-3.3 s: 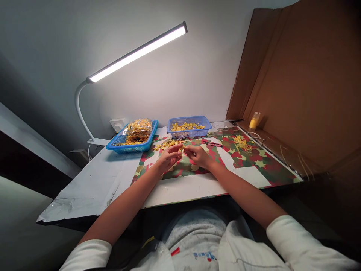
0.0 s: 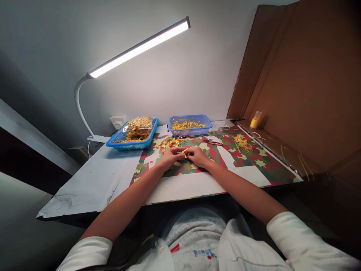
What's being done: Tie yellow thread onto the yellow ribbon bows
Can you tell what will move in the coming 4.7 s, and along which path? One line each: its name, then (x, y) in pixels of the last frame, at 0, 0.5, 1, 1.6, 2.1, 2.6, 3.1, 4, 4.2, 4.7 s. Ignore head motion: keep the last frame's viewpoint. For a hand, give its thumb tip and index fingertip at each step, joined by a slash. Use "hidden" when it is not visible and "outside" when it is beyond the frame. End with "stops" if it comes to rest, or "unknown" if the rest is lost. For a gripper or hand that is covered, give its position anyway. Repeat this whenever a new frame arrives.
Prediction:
right hand: (186, 156)/(185, 159) (186, 156)/(184, 159) (187, 156)/(185, 159) (185, 157)/(182, 159) (187, 153)/(185, 153) (184, 152)/(184, 154) (185, 154)/(183, 155) (201, 131)/(203, 131) stops

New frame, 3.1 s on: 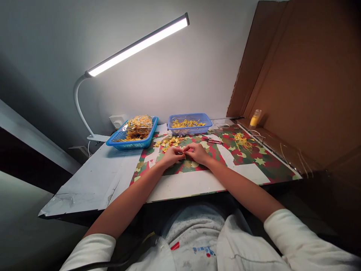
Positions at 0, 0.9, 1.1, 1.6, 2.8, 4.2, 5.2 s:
yellow ribbon bow: (184, 154) (187, 155) (186, 155) (186, 154) (195, 153) (191, 153) (192, 155)
left hand: (187, 157)/(187, 154) (187, 158)/(188, 153) (186, 158)/(188, 153) (186, 156)/(187, 152) (182, 148)/(182, 151) (193, 156)/(193, 153) (192, 158)/(193, 157)
right hand: (184, 152)/(183, 153) (200, 130)/(202, 130) (201, 129)/(203, 130) (199, 130)/(201, 131) (192, 136)/(194, 137) (189, 139)/(191, 141) (190, 139)/(193, 141)

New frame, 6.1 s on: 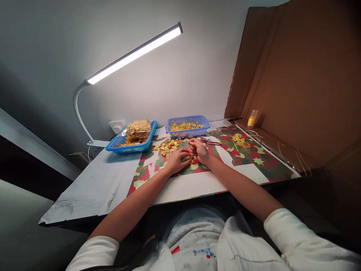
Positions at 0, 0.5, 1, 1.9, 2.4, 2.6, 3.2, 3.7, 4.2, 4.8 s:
left hand: (191, 160)/(193, 157) (191, 160)/(191, 158) (191, 160)/(191, 158) (190, 161)/(192, 159) (187, 151)/(186, 157) (191, 154)/(188, 156) (192, 155)/(187, 156) (190, 154)/(185, 155) (189, 155)/(188, 155) (191, 157)/(191, 157)
right hand: (189, 143)/(192, 144) (186, 144)/(186, 146) (190, 149)/(191, 153) (187, 149)/(190, 153) (189, 143)/(191, 147) (189, 143)/(190, 147) (187, 144)/(188, 148) (187, 143)/(188, 147) (187, 144)/(191, 149) (186, 146)/(190, 151)

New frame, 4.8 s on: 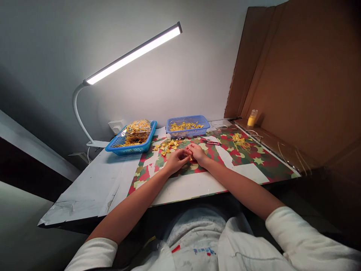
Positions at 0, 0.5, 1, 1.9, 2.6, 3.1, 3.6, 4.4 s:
left hand: (191, 157)/(191, 156) (190, 156)/(190, 158) (189, 159)/(188, 161) (189, 159)/(188, 155) (187, 151)/(188, 155) (188, 151)/(188, 156) (186, 151)/(188, 159) (187, 150)/(188, 150)
right hand: (185, 146)/(190, 151) (185, 146)/(189, 150) (195, 136)/(196, 141) (188, 143)/(188, 145) (187, 143)/(186, 144) (195, 134)/(195, 135) (194, 134)/(194, 136) (185, 145)/(183, 146)

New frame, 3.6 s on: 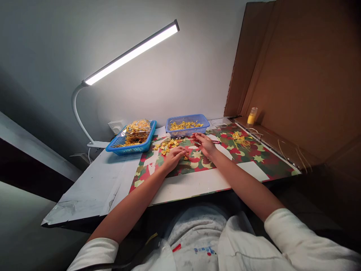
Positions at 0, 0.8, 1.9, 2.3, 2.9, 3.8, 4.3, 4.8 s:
left hand: (186, 150)/(188, 158) (187, 149)/(188, 149) (185, 148)/(186, 146) (187, 147)/(188, 150) (188, 150)/(188, 155) (190, 155)/(189, 159) (184, 151)/(185, 153) (188, 158)/(183, 156)
right hand: (193, 133)/(193, 135) (185, 144)/(183, 145) (188, 139)/(187, 140) (184, 144)/(183, 144) (188, 137)/(190, 140) (193, 132)/(196, 137) (194, 131)/(197, 136) (188, 141)/(189, 143)

